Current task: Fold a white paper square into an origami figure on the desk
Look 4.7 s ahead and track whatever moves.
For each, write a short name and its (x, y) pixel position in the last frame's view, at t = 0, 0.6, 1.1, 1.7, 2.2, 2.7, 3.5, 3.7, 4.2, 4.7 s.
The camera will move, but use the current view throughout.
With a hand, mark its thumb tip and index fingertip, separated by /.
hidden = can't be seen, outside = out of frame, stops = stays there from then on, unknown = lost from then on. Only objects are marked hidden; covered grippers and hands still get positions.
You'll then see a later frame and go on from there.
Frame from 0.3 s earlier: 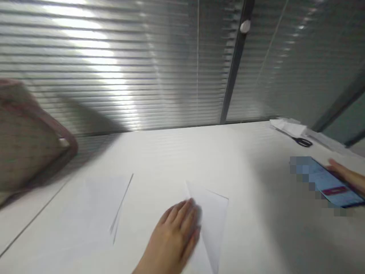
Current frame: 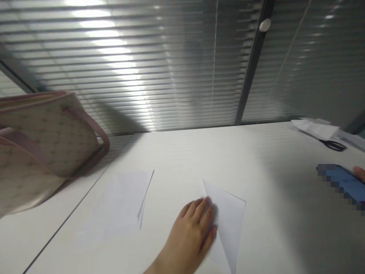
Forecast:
white folded paper square: (222, 223) (221, 224) (220, 228) (220, 229) (219, 223) (221, 224) (225, 222) (222, 208) (220, 210) (216, 205)
smartphone: (358, 189) (337, 180) stops
left hand: (214, 229)/(216, 208) (218, 248)/(209, 196) outside/(209, 201) outside/(212, 205) (216, 256)/(211, 205) (191, 220)/(213, 208) (200, 211)/(212, 197) (194, 225)/(214, 194) (194, 223)/(201, 224) (192, 218)/(207, 202)

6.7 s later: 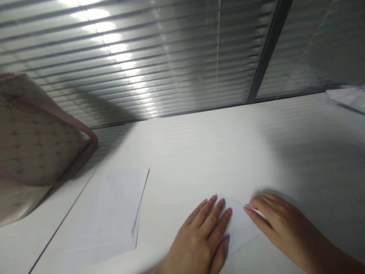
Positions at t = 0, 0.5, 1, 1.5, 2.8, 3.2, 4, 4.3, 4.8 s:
white folded paper square: (233, 227) (234, 228) (234, 227) (234, 224) (237, 222) (237, 231) (245, 241) (244, 237) (245, 236)
left hand: (222, 240)/(234, 214) (223, 242)/(234, 214) (223, 242)/(234, 215) (220, 237)/(233, 213) (220, 235)/(235, 214) (234, 257)/(233, 217) (233, 252)/(239, 230) stops
right hand: (247, 209)/(252, 217) (247, 209)/(252, 219) (247, 210)/(252, 218) (271, 214)/(278, 219) (277, 213)/(283, 211) (260, 206)/(263, 205) (264, 236)/(240, 214) (268, 221)/(245, 201) (273, 205)/(258, 182)

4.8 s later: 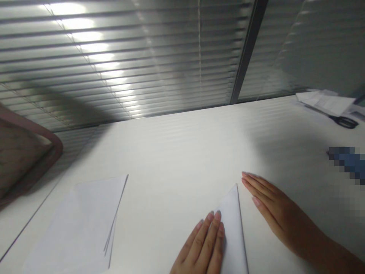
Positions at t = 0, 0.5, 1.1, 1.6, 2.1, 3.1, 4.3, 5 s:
white folded paper square: (229, 237) (230, 239) (231, 250) (232, 260) (235, 263) (235, 260) (235, 260) (232, 259)
left hand: (217, 258)/(223, 232) (218, 258)/(223, 232) outside/(230, 231) (224, 271)/(230, 231) outside/(231, 233) outside/(230, 232) outside/(231, 232) outside/(231, 232)
right hand: (255, 203)/(241, 181) (248, 220)/(226, 203) (242, 222)/(222, 203) (235, 212)/(221, 190) (235, 232)/(224, 192) (237, 249)/(223, 207) outside/(241, 271) unknown

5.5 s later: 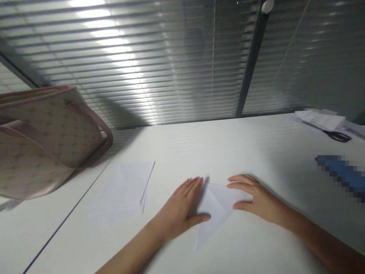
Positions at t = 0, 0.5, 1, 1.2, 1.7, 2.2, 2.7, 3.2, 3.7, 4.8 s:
white folded paper square: (217, 205) (220, 197) (216, 209) (216, 210) (212, 196) (211, 199) (213, 205) (217, 207) (224, 214) (221, 215)
left hand: (208, 222)/(206, 180) (204, 220)/(217, 200) (217, 249)/(218, 201) (217, 253)/(219, 201) (211, 206)/(213, 210) (208, 212)/(212, 195) (213, 223)/(215, 194) (215, 226)/(216, 198) (212, 228)/(215, 207) (211, 232)/(218, 214)
right hand: (234, 205)/(227, 189) (238, 216)/(226, 203) (227, 231)/(220, 219) (229, 218)/(221, 215) (228, 197)/(229, 204) (227, 203)/(213, 196) (230, 204)/(215, 196) (218, 199)/(213, 192) (226, 201)/(216, 200) (223, 201)/(217, 203)

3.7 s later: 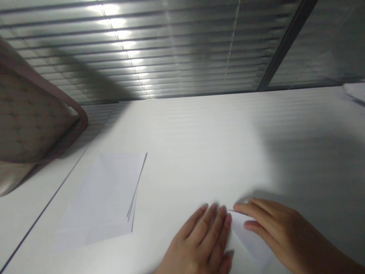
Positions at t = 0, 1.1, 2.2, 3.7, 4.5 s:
white folded paper square: (246, 237) (243, 240) (247, 243) (258, 228) (255, 230)
left hand: (229, 255)/(232, 224) (229, 261)/(237, 234) (230, 263)/(237, 233) outside/(251, 242) outside/(250, 240)
right hand: (248, 218)/(233, 214) (246, 222)/(235, 219) (248, 223)/(236, 219) outside/(252, 256) (271, 249)/(261, 219)

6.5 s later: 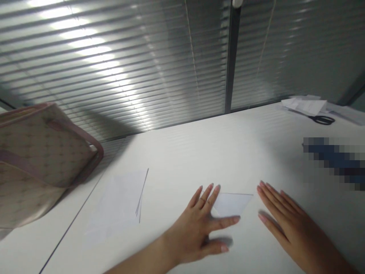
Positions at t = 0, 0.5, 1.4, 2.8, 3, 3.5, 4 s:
white folded paper square: (232, 204) (225, 205) (225, 205) (221, 196) (222, 201) stops
left hand: (226, 249)/(241, 219) (220, 252)/(234, 220) (218, 222)/(220, 213) (212, 224)/(220, 210) (215, 230)/(225, 214) stops
right hand: (261, 219)/(257, 191) (253, 226)/(235, 204) (247, 207)/(227, 207) (224, 194)/(227, 194) (226, 197)/(220, 186) (226, 198)/(218, 188) (226, 200)/(216, 189)

